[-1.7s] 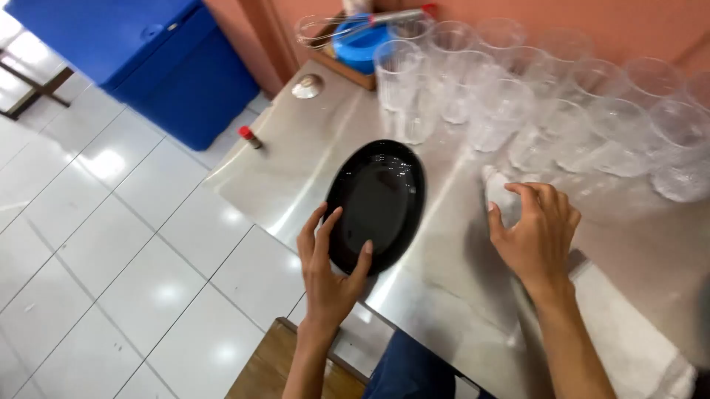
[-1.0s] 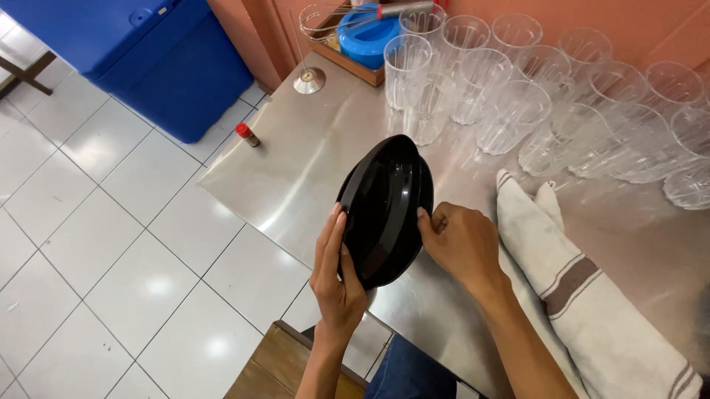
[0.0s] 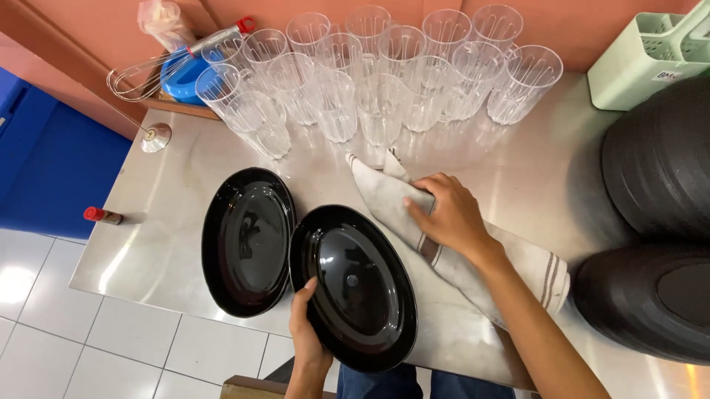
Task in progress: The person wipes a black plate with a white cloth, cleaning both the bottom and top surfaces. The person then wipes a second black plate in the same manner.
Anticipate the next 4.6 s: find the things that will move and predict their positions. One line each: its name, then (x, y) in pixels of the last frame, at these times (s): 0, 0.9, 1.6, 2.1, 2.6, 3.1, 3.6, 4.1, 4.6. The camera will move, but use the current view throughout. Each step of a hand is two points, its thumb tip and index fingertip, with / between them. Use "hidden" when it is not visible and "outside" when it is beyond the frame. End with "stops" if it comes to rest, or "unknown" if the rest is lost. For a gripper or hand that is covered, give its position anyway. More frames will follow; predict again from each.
black oval plate: (353, 287) (447, 218) (422, 254) (485, 194) (462, 146) (504, 193) (503, 220) (512, 209) (497, 203)
white cloth with brown stripes: (455, 244) (533, 243) (515, 234) (496, 261) (467, 278) (535, 242) (539, 244) (506, 243) (518, 236)
left hand: (310, 284)/(323, 276) (446, 179)/(463, 188) (449, 203)/(464, 194) (403, 181)/(424, 138) (450, 192)/(396, 133) (480, 232)/(463, 182) (476, 236)/(484, 210) (460, 227)/(475, 207) (473, 233)/(466, 203)
right hand: (405, 202)/(411, 187) (603, 188)/(603, 175) (510, 245)/(495, 208) (581, 177)/(562, 203) (538, 178)/(513, 196) (514, 250)/(512, 210) (526, 235)/(530, 187) (481, 237)/(473, 201) (503, 227)/(510, 183)

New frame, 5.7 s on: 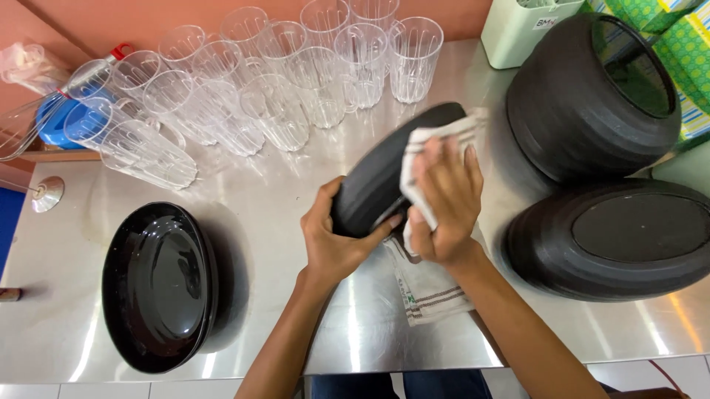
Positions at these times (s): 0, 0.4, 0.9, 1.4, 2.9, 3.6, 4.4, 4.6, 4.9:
black oval plate: (396, 172) (396, 179) (395, 172) (401, 186) (395, 174) (397, 175) (383, 176) (388, 192) (326, 136)
white cloth with brown stripes: (437, 222) (432, 223) (432, 223) (432, 220) (443, 225) (451, 229) (447, 229) (448, 242) (449, 258)
left hand: (394, 220)/(354, 179) (392, 221)/(355, 178) (388, 216)/(350, 173) (392, 217)/(368, 178) (397, 218)/(351, 165) (390, 221)/(348, 164) (364, 201)/(356, 170) (377, 214)/(366, 176) (320, 169)/(305, 151)
right hand: (414, 210)/(419, 160) (441, 192)/(447, 136) (446, 179)/(453, 125) (445, 175)/(457, 122) (452, 176)/(457, 123) (468, 173)/(470, 116) (403, 196)/(403, 152) (442, 159)/(430, 120) (385, 186)/(383, 147)

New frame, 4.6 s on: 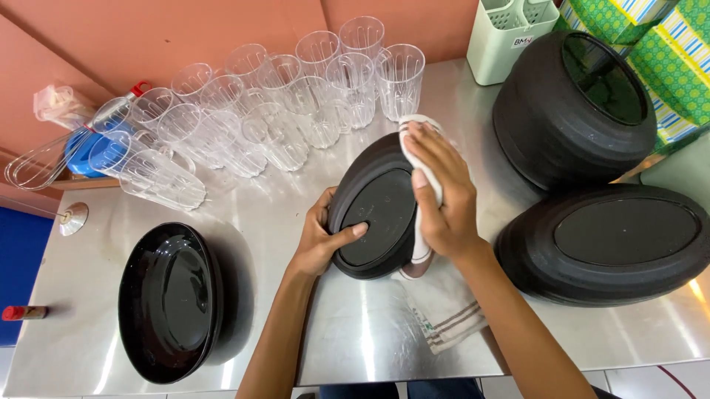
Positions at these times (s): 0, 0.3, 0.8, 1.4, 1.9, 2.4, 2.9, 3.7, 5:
black oval plate: (377, 206) (320, 156) (359, 193) (356, 212) (337, 191) (344, 184) (352, 176) (345, 187) (356, 160)
white cloth with brown stripes: (427, 249) (431, 266) (429, 270) (415, 231) (410, 240) (382, 181) (376, 205) (367, 239) (406, 252)
left hand: (366, 227)/(357, 191) (313, 187)/(301, 171) (359, 217)/(308, 169) (375, 220)/(328, 221) (363, 222)/(306, 204) (348, 209)/(329, 162) (369, 202)/(338, 161) (357, 212)/(334, 160) (345, 181)/(307, 136)
right hand: (418, 174)/(405, 139) (370, 200)/(365, 165) (426, 164)/(408, 177) (369, 240)/(361, 204) (378, 218)/(372, 183) (298, 198)/(271, 171) (378, 180)/(373, 140) (372, 193)/(376, 153) (442, 172)/(428, 160)

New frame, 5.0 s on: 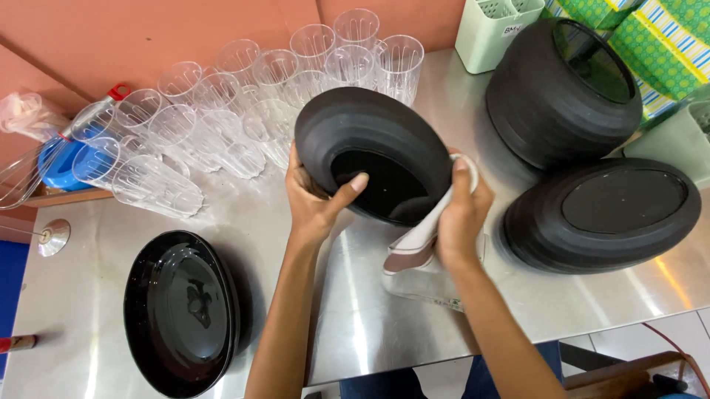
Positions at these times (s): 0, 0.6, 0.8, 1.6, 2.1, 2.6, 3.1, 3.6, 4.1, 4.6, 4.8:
black oval plate: (374, 156) (401, 189) (382, 199) (418, 182) (427, 148) (412, 126) (372, 115) (384, 119) (368, 111) stops
white cloth with brown stripes: (427, 244) (475, 221) (469, 177) (487, 174) (474, 168) (440, 233) (471, 264) (586, 275) (463, 288) (448, 280) (448, 282)
left hand: (367, 178)/(325, 135) (390, 219)/(358, 142) (397, 213)/(377, 187) (417, 210)/(395, 194) (406, 198)/(378, 198) (401, 189)/(367, 188) (365, 174)/(337, 181) (380, 174)/(329, 200) (365, 168)/(333, 176) stops
right hand: (458, 163)/(442, 152) (471, 151)/(461, 165) (378, 206)/(359, 169) (427, 171)/(423, 131) (412, 186)/(419, 146) (447, 196)/(429, 185) (492, 229)/(486, 236) (704, 257)/(670, 213) (402, 239)/(410, 239) (361, 286)/(367, 254) (374, 284)/(369, 263)

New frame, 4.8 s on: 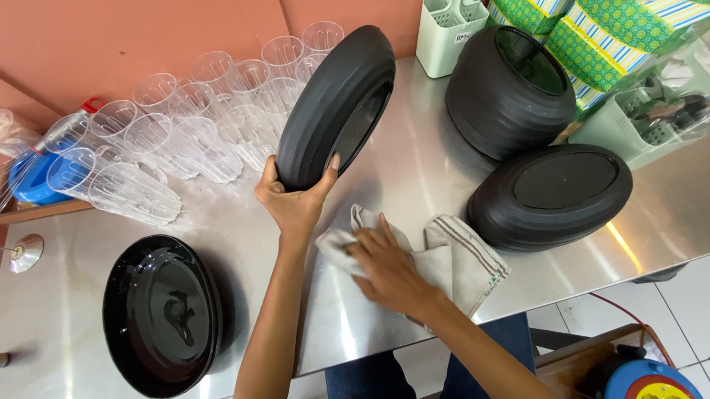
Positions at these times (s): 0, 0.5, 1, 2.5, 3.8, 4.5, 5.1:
black oval plate: (336, 109) (394, 148) (345, 149) (352, 160) (362, 179) (347, 163) (348, 162)
white cloth with brown stripes: (419, 266) (424, 211) (402, 195) (410, 204) (408, 194) (406, 202) (411, 209)
left hand: (334, 161)/(306, 170) (392, 188)/(360, 142) (345, 187)/(305, 149) (339, 200)/(305, 155) (364, 200)/(338, 164) (353, 192)/(314, 165) (357, 191)/(311, 155)
right hand: (351, 274)/(345, 255) (397, 181)/(396, 171) (386, 143)/(385, 122) (413, 150)/(407, 140) (405, 184)/(403, 164) (400, 193)/(389, 178) (396, 182)/(385, 176)

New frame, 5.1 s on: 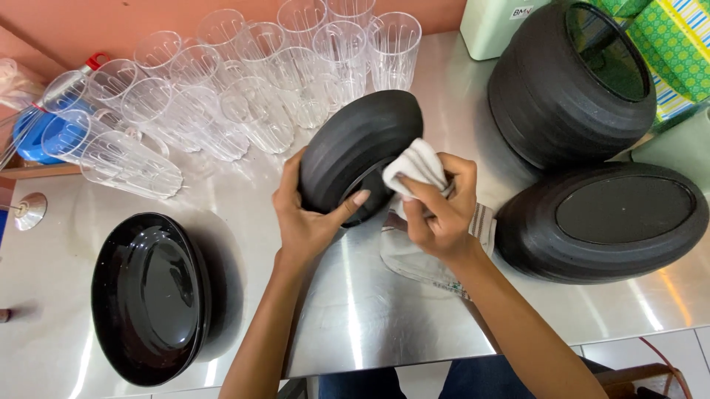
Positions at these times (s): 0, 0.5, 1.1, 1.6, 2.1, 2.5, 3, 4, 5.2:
black oval plate: (361, 157) (360, 165) (350, 179) (371, 183) (359, 169) (355, 167) (366, 170) (324, 155) (342, 163)
white cloth with brown stripes: (427, 222) (425, 213) (424, 222) (434, 218) (424, 227) (417, 239) (420, 236) (430, 238) (432, 241)
left hand: (366, 193)/(317, 146) (355, 184)/(322, 131) (330, 185)/(322, 145) (318, 159)/(343, 158) (324, 159)/(335, 162) (323, 161)/(334, 159) (334, 168)/(342, 167) (285, 146)/(298, 147) (304, 153)/(319, 156)
right hand: (414, 187)/(401, 179) (420, 182)/(410, 169) (402, 186)/(394, 171) (444, 146)/(435, 135) (384, 185)/(382, 184) (363, 206)/(361, 207) (370, 206)/(365, 207) (366, 200)/(361, 198) (368, 210)/(364, 208)

